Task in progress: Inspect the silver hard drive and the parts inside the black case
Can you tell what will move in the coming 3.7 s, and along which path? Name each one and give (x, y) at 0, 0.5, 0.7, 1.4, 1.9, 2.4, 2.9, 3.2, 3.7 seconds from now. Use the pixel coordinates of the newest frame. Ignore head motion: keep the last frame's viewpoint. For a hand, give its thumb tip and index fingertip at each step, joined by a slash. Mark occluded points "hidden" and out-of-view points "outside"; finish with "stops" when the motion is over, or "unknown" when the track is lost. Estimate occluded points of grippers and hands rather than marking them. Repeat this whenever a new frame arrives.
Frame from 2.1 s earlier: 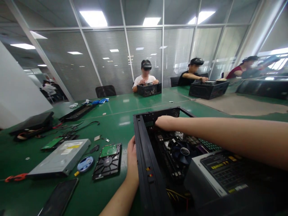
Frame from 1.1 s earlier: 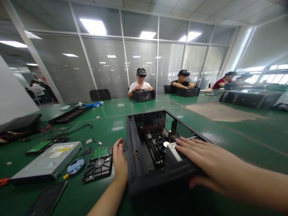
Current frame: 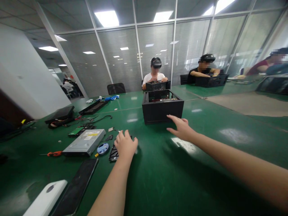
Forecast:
hard drive with green circuit board: (118, 150) (121, 147) (129, 144) (148, 138) (169, 140) (172, 147) (172, 148) (172, 149) (175, 150)
left hand: (134, 138)/(128, 131) (137, 141)/(127, 136) (146, 143)/(137, 135) (155, 144)/(142, 130) (172, 146)/(159, 132) (160, 139)/(162, 139) (160, 141)/(162, 138) (161, 141)/(163, 139) (164, 142)/(164, 142)
right hand: (169, 128)/(167, 116) (179, 140)/(175, 132) (179, 141)/(175, 133) (176, 143)/(173, 136) (177, 137)/(170, 134) (177, 136)/(172, 134) (177, 145)/(171, 135) (178, 147)/(172, 136) (177, 141)/(172, 137)

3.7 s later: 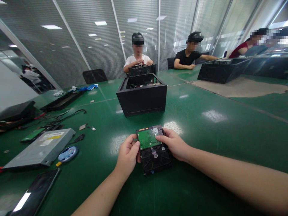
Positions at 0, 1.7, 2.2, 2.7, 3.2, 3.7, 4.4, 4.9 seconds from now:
hard drive with green circuit board: (153, 149) (140, 160) (140, 160) (141, 159) (148, 148) (133, 148) (106, 139) (106, 143)
right hand: (156, 138)/(151, 132) (155, 190)/(144, 145) (153, 181)/(143, 146) (156, 197)/(144, 145) (149, 184)/(150, 131) (151, 183)/(142, 139) (150, 171)/(145, 135) (152, 164)/(147, 133)

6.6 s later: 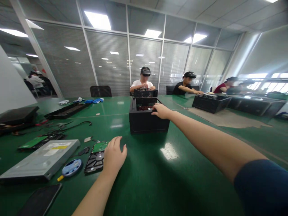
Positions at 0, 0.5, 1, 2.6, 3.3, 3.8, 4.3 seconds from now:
black open computer case: (149, 116) (161, 140) (197, 179) (192, 178) stops
red graphics card: hidden (155, 119) (155, 119) (168, 138) (170, 139) stops
left hand: (125, 144)/(123, 137) (123, 141)/(121, 133) (152, 162)/(162, 155) (145, 161)/(153, 159) (142, 164)/(153, 159) (144, 169)/(155, 158) unknown
right hand: (153, 114)/(154, 111) (180, 142)/(176, 136) (200, 161)/(194, 151) (167, 137)/(162, 137) (163, 131)/(167, 136) (169, 140)/(168, 137) (170, 140)/(168, 137)

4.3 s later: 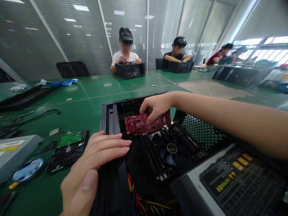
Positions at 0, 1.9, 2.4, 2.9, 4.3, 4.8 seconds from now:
black open computer case: (172, 161) (172, 161) (172, 161) (172, 161) (172, 161) (159, 140)
red graphics card: (147, 122) (140, 119) (140, 116) (142, 117) (140, 120) (149, 115)
right hand: (148, 125)/(148, 121) (147, 115)/(144, 115) (146, 113)/(144, 112) (146, 115)/(144, 112) (144, 124)/(145, 116) unknown

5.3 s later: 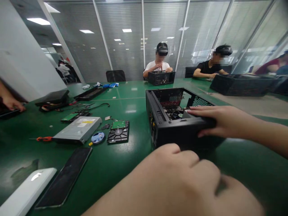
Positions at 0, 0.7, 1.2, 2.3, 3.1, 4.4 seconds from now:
black open computer case: (182, 122) (168, 98) (173, 97) stops
hard drive with green circuit board: (119, 131) (118, 129) (118, 129) (160, 139) (157, 138) (168, 134)
right hand: (199, 134)/(187, 111) (170, 102)/(172, 91) (176, 142)/(172, 130) (169, 152)/(166, 136) (172, 153)/(166, 143) (177, 132)/(171, 134)

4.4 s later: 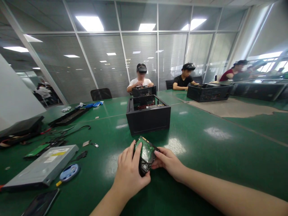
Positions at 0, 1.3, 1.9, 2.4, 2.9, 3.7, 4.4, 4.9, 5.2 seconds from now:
hard drive with green circuit board: (146, 155) (149, 151) (150, 152) (151, 152) (147, 146) (149, 147) (147, 150) (147, 151) (145, 155)
left hand: (143, 169)/(142, 144) (144, 161)/(138, 146) (144, 160)/(140, 149) (144, 159)/(140, 155) (142, 155)/(137, 151) (139, 154)/(138, 151) (138, 152)/(138, 152) (135, 152)/(137, 147) (132, 150)/(135, 147)
right hand: (155, 152)/(151, 154) (158, 159)/(155, 146) (157, 156)/(153, 147) (158, 155)/(155, 146) (162, 154)/(157, 141) (160, 158)/(157, 146) (160, 159)/(156, 148) (160, 162)/(156, 150) (159, 166)/(154, 153)

